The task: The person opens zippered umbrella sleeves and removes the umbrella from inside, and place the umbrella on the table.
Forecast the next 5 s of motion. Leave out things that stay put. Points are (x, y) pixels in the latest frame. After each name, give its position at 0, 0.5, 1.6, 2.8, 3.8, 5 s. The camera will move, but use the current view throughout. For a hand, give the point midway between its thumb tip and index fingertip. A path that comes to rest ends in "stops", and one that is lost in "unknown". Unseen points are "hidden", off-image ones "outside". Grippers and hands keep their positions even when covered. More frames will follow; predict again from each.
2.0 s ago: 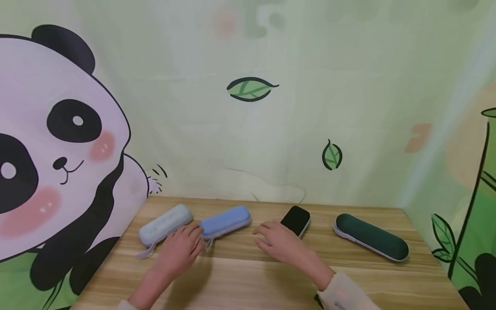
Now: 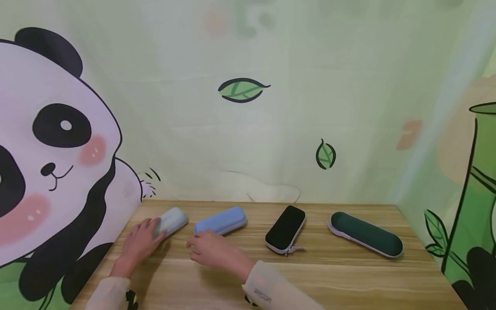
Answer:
pale gray-blue zippered umbrella case: (160, 227) (160, 227) (160, 238) (159, 242) (154, 241) (159, 246)
periwinkle blue zippered umbrella case: (221, 223) (221, 223) (221, 223) (221, 223) (221, 223) (232, 216)
left hand: (168, 219) (171, 219) (170, 223) (167, 220) (170, 233) (170, 237)
right hand: (191, 242) (187, 244) (195, 242) (194, 241) (185, 245) (195, 230)

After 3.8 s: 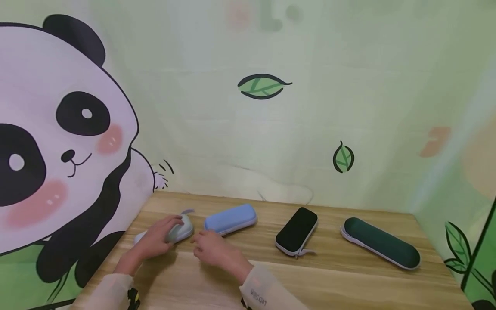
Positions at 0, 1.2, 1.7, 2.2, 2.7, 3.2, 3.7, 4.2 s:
pale gray-blue zippered umbrella case: (165, 233) (170, 238) (184, 245) (209, 255) (224, 264) stops
periwinkle blue zippered umbrella case: (231, 220) (243, 214) stops
left hand: (180, 226) (180, 230) (192, 237) (216, 247) (227, 253) stops
right hand: (194, 239) (205, 225) (213, 230) (235, 244) (246, 253) stops

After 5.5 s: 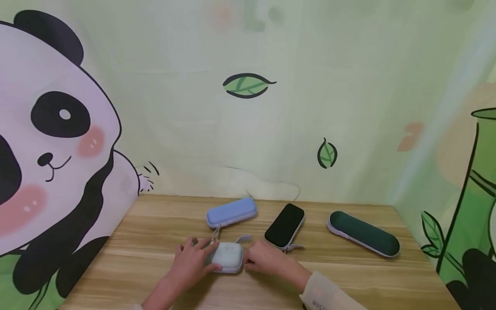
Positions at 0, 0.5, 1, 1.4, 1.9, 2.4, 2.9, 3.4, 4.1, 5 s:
pale gray-blue zippered umbrella case: (215, 257) (213, 255) (212, 262) (211, 262) (215, 263) (218, 264) (223, 262) (223, 261) (228, 265) (228, 265)
left hand: (220, 247) (220, 244) (212, 253) (207, 263) (214, 268) (222, 267) (230, 262) (218, 251) (225, 257) (226, 254)
right hand: (244, 258) (243, 254) (242, 243) (239, 238) (238, 243) (235, 249) (238, 251) (238, 248) (237, 248) (244, 256)

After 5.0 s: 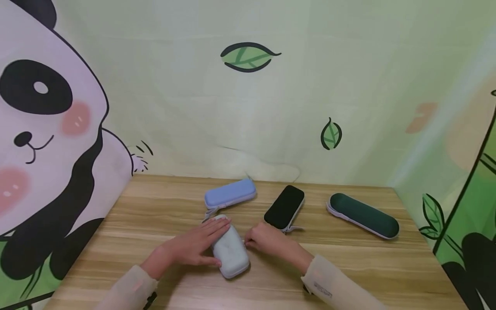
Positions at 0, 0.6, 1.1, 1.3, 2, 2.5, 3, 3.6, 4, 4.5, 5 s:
left hand: (224, 236) (227, 235) (228, 233) (229, 233) (228, 229) (220, 229) (212, 246) (212, 246) (213, 244) (214, 243) (220, 232)
right hand: (243, 238) (253, 241) (257, 238) (258, 247) (252, 254) (254, 242) (251, 223) (245, 227) (234, 244) (229, 252) (233, 236)

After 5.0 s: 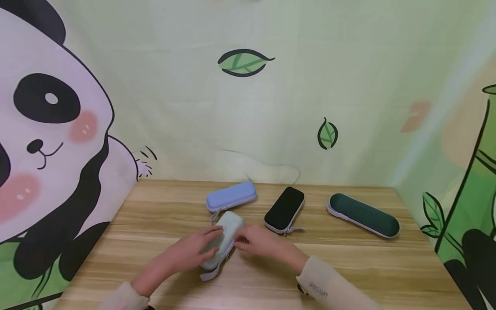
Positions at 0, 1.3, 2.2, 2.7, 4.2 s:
pale gray-blue zippered umbrella case: (222, 243) (221, 246) (220, 247) (220, 245) (202, 248)
left hand: (221, 234) (226, 238) (229, 231) (225, 226) (196, 256)
right hand: (234, 237) (250, 219) (246, 222) (243, 224) (222, 230)

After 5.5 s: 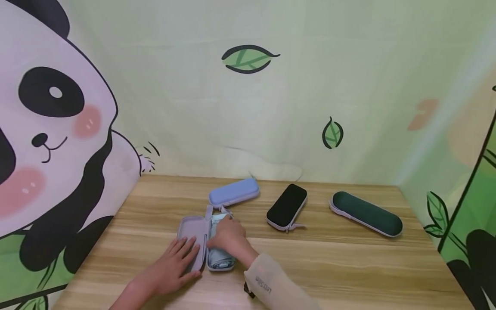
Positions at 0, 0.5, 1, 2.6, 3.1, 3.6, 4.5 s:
pale gray-blue zippered umbrella case: (206, 243) (202, 241) (180, 239) (145, 211) (146, 204) (146, 202) (144, 201)
light blue folded umbrella: (222, 240) (227, 224) (229, 229) (182, 211) (179, 208) stops
left hand: (201, 249) (199, 250) (177, 247) (158, 211) (157, 204) (157, 202) (220, 210)
right hand: (219, 226) (224, 208) (225, 214) (192, 198) (181, 212) (180, 211) (267, 210)

